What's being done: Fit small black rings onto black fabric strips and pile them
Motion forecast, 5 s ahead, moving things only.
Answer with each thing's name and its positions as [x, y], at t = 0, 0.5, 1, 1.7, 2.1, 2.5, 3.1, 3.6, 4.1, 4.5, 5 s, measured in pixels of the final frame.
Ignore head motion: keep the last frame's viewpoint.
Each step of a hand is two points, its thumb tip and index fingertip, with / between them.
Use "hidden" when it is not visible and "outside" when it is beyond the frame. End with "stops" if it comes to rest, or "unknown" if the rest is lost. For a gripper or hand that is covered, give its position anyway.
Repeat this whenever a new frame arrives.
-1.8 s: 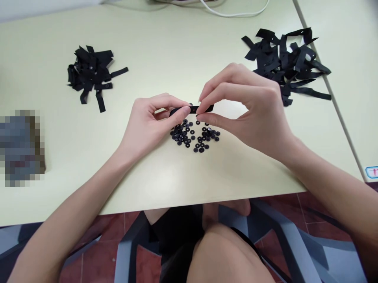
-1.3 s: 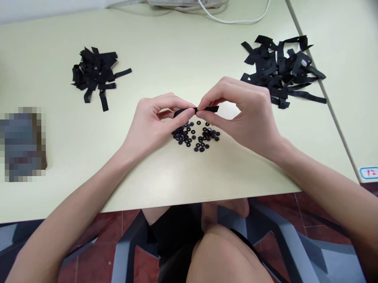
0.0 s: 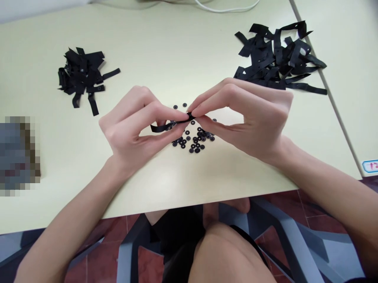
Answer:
black fabric strip: [184, 120] [183, 121] [168, 105] [168, 108] [170, 109] [171, 110] [187, 120] [191, 129] [186, 128] [183, 117] [185, 116]
left hand: [194, 120]/[185, 115] [192, 126]/[183, 118] [180, 105]/[169, 105] [173, 106]/[169, 111] [176, 109]/[172, 112] [176, 111]/[177, 112] [184, 121]/[183, 120] [183, 124]/[186, 123] [184, 125]/[187, 123] [178, 116]/[184, 114] [183, 124]/[193, 111]
right hand: [200, 113]/[193, 123] [197, 115]/[191, 122] [194, 121]/[188, 129] [184, 137]/[177, 144] [182, 134]/[177, 144] [183, 131]/[178, 139] [182, 118]/[190, 116] [181, 129]/[188, 132] [181, 131]/[196, 139] [182, 115]/[199, 127] [186, 118]/[196, 123]

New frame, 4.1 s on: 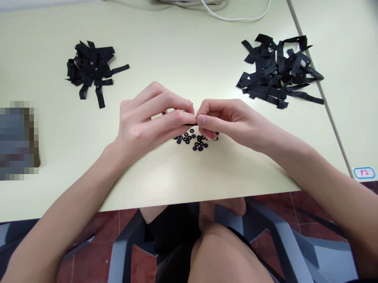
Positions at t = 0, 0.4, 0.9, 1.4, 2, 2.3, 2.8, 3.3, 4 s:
black fabric strip: [194, 124] [192, 113] [195, 112] [191, 110] [199, 110] [198, 111] [195, 107] hidden hidden
left hand: [190, 121]/[194, 120] [186, 113]/[191, 111] [191, 120]/[202, 107] [195, 116]/[198, 108] [201, 122]/[194, 103] [199, 113]/[195, 105] [199, 111]/[191, 109] unknown
right hand: [192, 124]/[203, 135] [195, 109]/[207, 123] [199, 111]/[203, 120] [197, 114]/[198, 120] [201, 102]/[205, 104] [199, 107]/[200, 108] [200, 107]/[204, 107] [298, 8]/[289, 24] [268, 67]/[269, 68]

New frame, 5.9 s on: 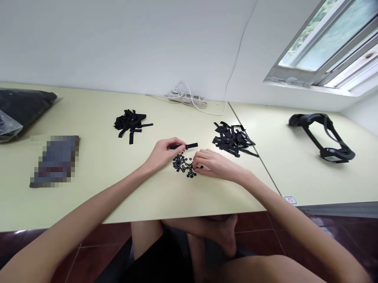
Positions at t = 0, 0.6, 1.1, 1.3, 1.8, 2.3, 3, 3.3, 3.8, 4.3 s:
black fabric strip: [186, 146] [179, 137] [168, 132] [170, 133] [178, 138] [178, 142] stops
left hand: [186, 146]/[186, 148] [181, 138]/[180, 140] [170, 132]/[169, 135] [172, 133]/[171, 136] [180, 140]/[180, 140] stops
right hand: [194, 169]/[195, 169] [187, 162]/[187, 164] [170, 142]/[173, 142] [174, 136]/[177, 134] [183, 142]/[183, 143] [183, 142]/[183, 144] [183, 142]/[184, 142] [183, 142]/[184, 142] [183, 141]/[185, 145] [185, 139]/[186, 146]

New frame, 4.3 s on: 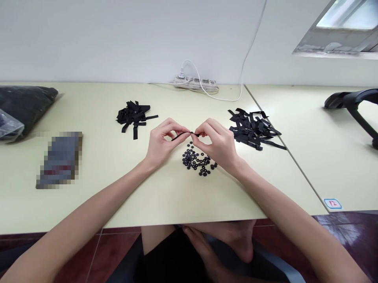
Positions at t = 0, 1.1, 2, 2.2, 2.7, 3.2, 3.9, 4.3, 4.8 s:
black fabric strip: [189, 133] [189, 131] [187, 129] [183, 125] [185, 126] [187, 129] [187, 130] [188, 131] [188, 133]
small black ring: hidden hidden hidden [195, 129] [202, 120] [189, 130] stops
left hand: [189, 134]/[190, 133] [190, 133]/[190, 133] [190, 128]/[188, 132] [186, 125]/[184, 128] [186, 126]/[187, 126] [191, 128]/[192, 129] [192, 130]/[193, 129] [192, 132]/[193, 130] [193, 134]/[190, 132]
right hand: [195, 131]/[197, 139] [193, 134]/[191, 132] [192, 135]/[193, 128] [195, 131]/[195, 122] [203, 123]/[201, 116] [191, 134]/[192, 137] [193, 132]/[193, 127] [194, 131]/[196, 134] [195, 132]/[196, 136]

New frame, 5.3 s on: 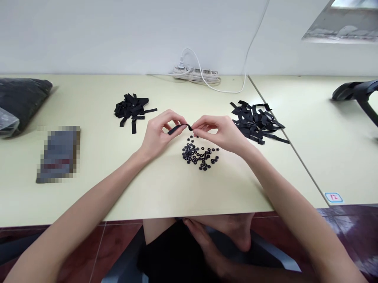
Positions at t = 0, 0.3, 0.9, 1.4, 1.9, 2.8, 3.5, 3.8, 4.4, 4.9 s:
black fabric strip: [181, 126] [183, 131] [186, 133] [185, 138] [188, 138] [198, 122] [189, 128] [192, 127] [187, 124] [187, 133]
small black ring: hidden [201, 148] [199, 137] [196, 134] hidden hidden hidden [192, 127] [187, 120] hidden
left hand: [187, 127]/[186, 126] [187, 131]/[189, 132] [190, 133]/[189, 132] [191, 136]/[190, 136] [192, 137]/[191, 134] [188, 129]/[190, 126] [191, 130]/[193, 127] [191, 130]/[191, 126] [191, 124]/[186, 120] [194, 128]/[190, 127]
right hand: [193, 133]/[192, 133] [201, 151]/[201, 150] [204, 146]/[201, 148] [196, 135]/[197, 134] [194, 133]/[194, 143] [199, 114]/[205, 129] [191, 125]/[195, 136] [194, 119]/[197, 136] [198, 119]/[196, 122] [194, 123]/[194, 127]

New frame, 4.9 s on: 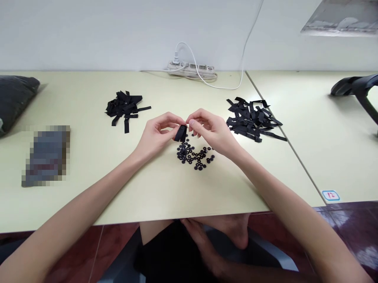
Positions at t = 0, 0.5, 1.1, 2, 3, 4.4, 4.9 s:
black fabric strip: [181, 132] [179, 131] [181, 131] [153, 111] [166, 118] [138, 107] [122, 102]
left hand: [188, 126]/[185, 125] [187, 125]/[181, 126] [181, 125]/[182, 123] [157, 109]/[154, 106] [168, 120]/[163, 111] [140, 105]/[140, 102] [122, 105]/[129, 101]
right hand: [188, 121]/[188, 126] [184, 125]/[187, 128] [186, 126]/[189, 128] [196, 114]/[195, 115] [195, 113]/[195, 115] [195, 109]/[195, 112] [232, 105]/[231, 105]

